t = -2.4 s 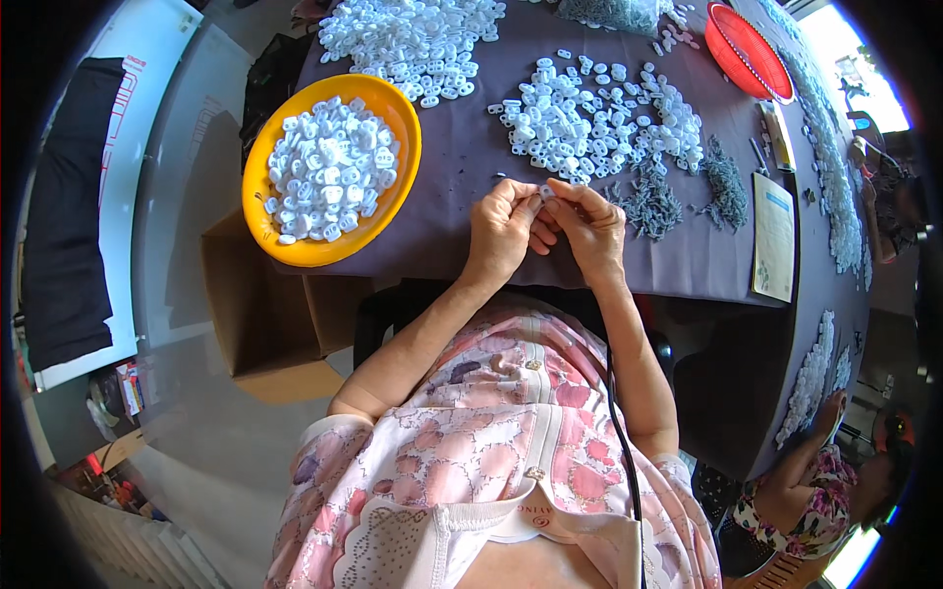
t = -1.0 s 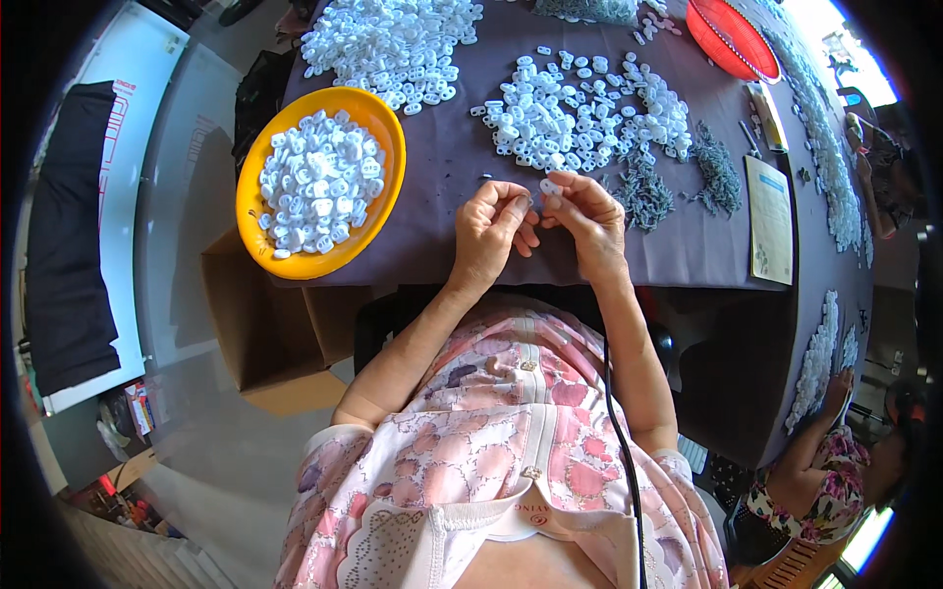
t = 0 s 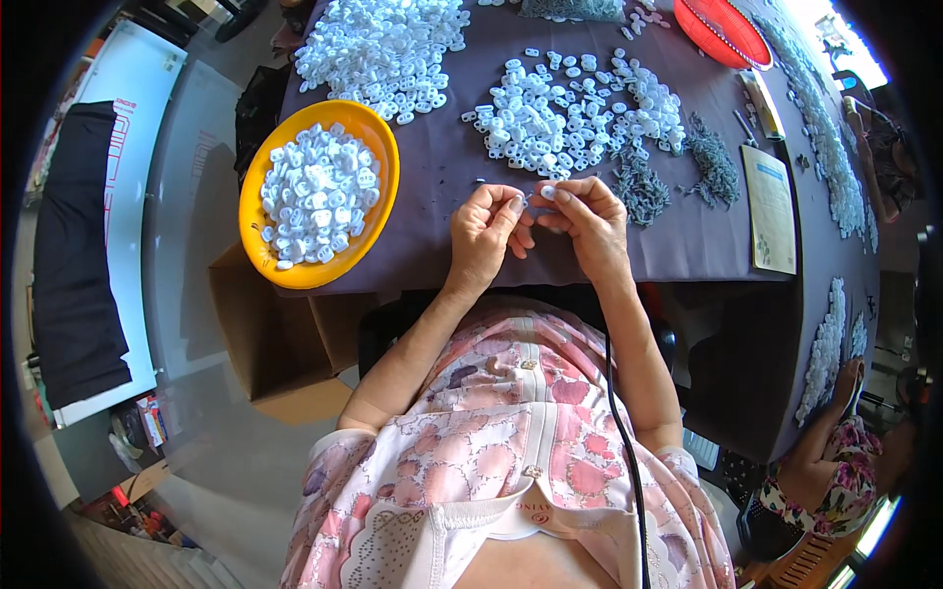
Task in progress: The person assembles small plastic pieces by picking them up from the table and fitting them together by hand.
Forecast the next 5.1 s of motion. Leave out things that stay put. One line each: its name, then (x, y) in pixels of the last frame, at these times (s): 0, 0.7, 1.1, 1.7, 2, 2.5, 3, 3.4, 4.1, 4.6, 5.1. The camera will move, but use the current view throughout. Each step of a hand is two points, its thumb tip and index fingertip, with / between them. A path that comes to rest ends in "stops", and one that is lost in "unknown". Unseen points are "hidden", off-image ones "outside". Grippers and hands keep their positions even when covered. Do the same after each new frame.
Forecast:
small white plastic cap: (548, 191) (536, 199) (541, 193) (538, 193) (537, 194) (528, 195) (527, 192) (533, 214) hidden hidden hidden
left hand: (518, 198)/(521, 199) (521, 198)/(526, 202) (523, 199)/(528, 201) (523, 200)/(529, 202) (523, 199)/(529, 202) (521, 197)/(529, 200) (518, 193)/(524, 196) (523, 210)/(532, 206) (525, 219)/(526, 220) stops
right hand: (561, 188)/(556, 184) (541, 205)/(539, 189) (548, 196)/(541, 180) (545, 195)/(540, 183) (541, 200)/(538, 185) (538, 200)/(536, 191) (532, 202)/(532, 190) (546, 223)/(542, 210) (543, 226)/(541, 218) stops

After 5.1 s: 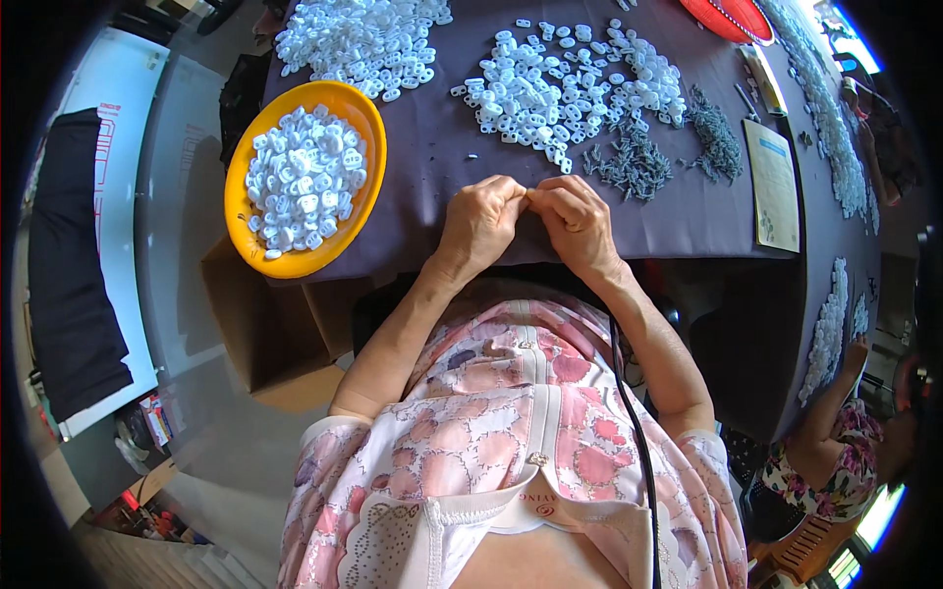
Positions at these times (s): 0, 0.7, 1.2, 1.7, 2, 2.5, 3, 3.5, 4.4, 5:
small white plastic cap: hidden hidden (503, 206) (433, 188) hidden hidden hidden hidden hidden hidden
small white plastic base: (566, 166) (566, 166) (566, 166) (566, 166) (566, 166) (566, 166) (566, 166) (558, 170) (529, 198) (528, 199)
left hand: (523, 196)/(520, 197) (526, 193)/(519, 198) (502, 204)/(493, 210) (428, 190)/(422, 198) (335, 178)/(331, 178) (483, 168)/(475, 161) (507, 159)/(505, 157) (564, 174)/(564, 165) (527, 190)/(528, 188) (528, 192)/(529, 190)
right hand: (540, 209)/(534, 195) (532, 211)/(535, 188) (613, 207)/(615, 201) (591, 175)/(589, 169) (589, 175)/(589, 172) (596, 185)/(592, 180) (600, 193)/(599, 185) (598, 194)/(598, 187) (543, 197)/(541, 185) (541, 200)/(540, 190)

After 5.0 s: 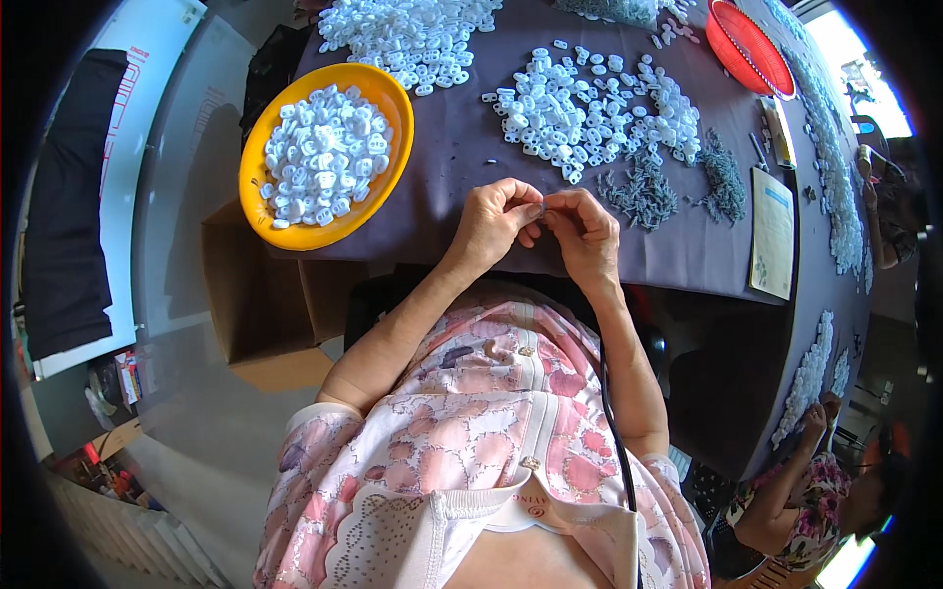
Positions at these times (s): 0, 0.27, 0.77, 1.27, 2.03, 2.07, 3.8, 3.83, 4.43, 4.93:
small white plastic base: (539, 211) hidden hidden hidden (527, 195) (529, 195) (533, 200) (533, 199) hidden hidden
small white plastic cap: hidden hidden hidden (559, 154) (554, 172) (554, 175) (544, 192) (544, 194) hidden hidden
left hand: (540, 204)/(541, 203) (541, 201)/(544, 201) (538, 203)/(539, 204) (533, 196)/(533, 193) (526, 189)/(529, 184) (527, 188)/(530, 183) (533, 188)/(536, 180) (533, 190)/(537, 182) (540, 202)/(547, 198) (538, 202)/(548, 200)
right hand: (551, 214)/(552, 204) (550, 212)/(549, 203) (551, 211)/(550, 206) (539, 162)/(543, 148) (558, 172)/(553, 160) (557, 179)/(552, 165) (544, 200)/(541, 180) (545, 201)/(543, 182) (559, 216)/(553, 204) (559, 214)/(555, 206)

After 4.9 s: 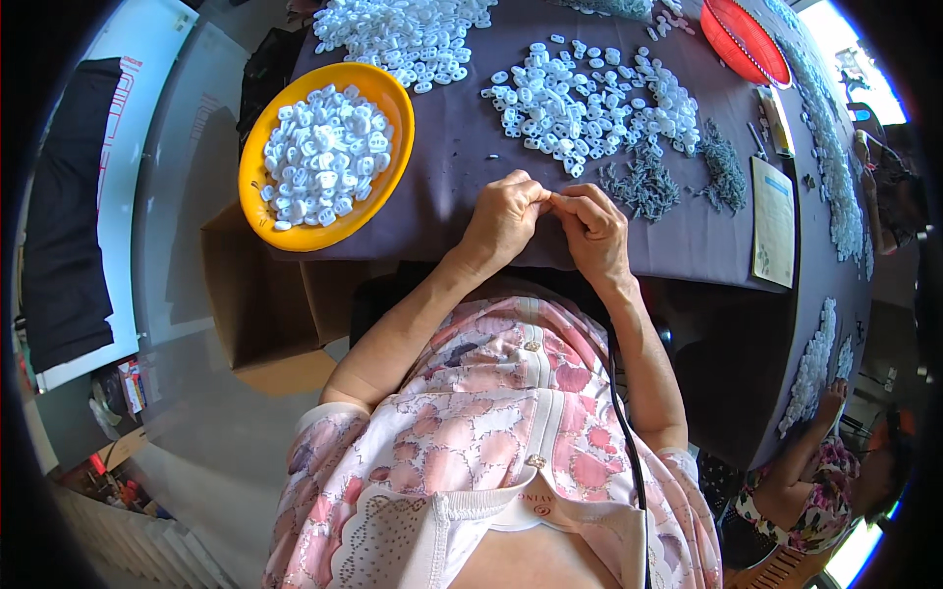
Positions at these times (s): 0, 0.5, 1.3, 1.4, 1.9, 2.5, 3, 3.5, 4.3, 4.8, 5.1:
small white plastic cap: hidden hidden hidden hidden (551, 199) (558, 195) (559, 193) (561, 190) (561, 184) stops
left hand: (541, 196)/(551, 194) (542, 200)/(548, 197) (541, 198)/(543, 198) (541, 194)/(544, 195) (545, 190)/(545, 193) (552, 196)/(552, 196) stops
right hand: (562, 208)/(558, 200) (561, 207)/(560, 201) (560, 209)/(554, 201) (559, 207)/(555, 198) (562, 205)/(559, 187) (567, 203)/(568, 190) (572, 196)/(567, 184) (573, 190)/(566, 179) stops

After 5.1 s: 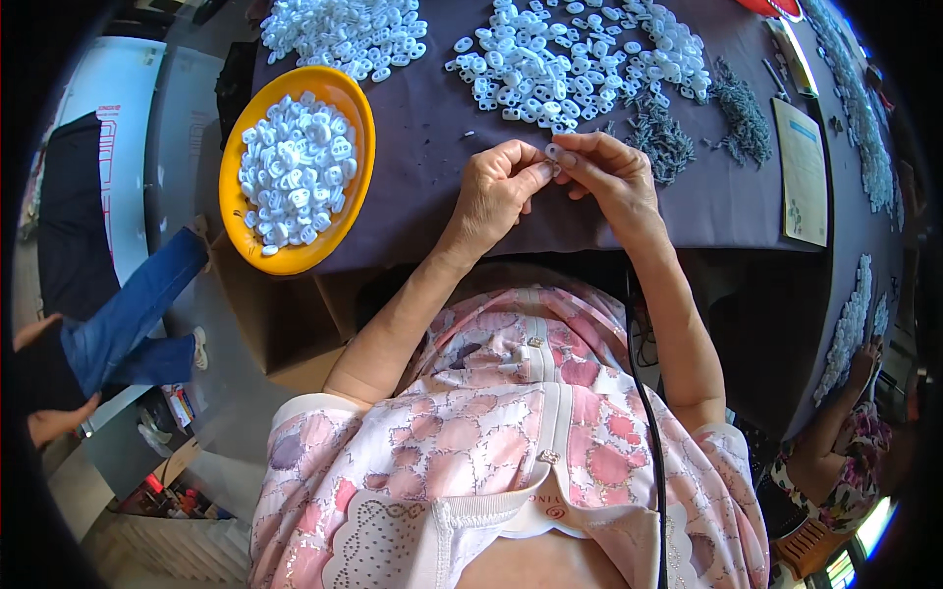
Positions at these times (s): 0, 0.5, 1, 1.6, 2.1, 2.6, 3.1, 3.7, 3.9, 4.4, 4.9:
right hand: (561, 154)/(555, 143) (561, 162)/(553, 147) (560, 159)/(553, 144) (559, 164)/(553, 145) (559, 162)/(553, 144) (562, 158)/(557, 143) (566, 155)/(558, 143) (581, 143)/(566, 135) (564, 154)/(555, 142) stops

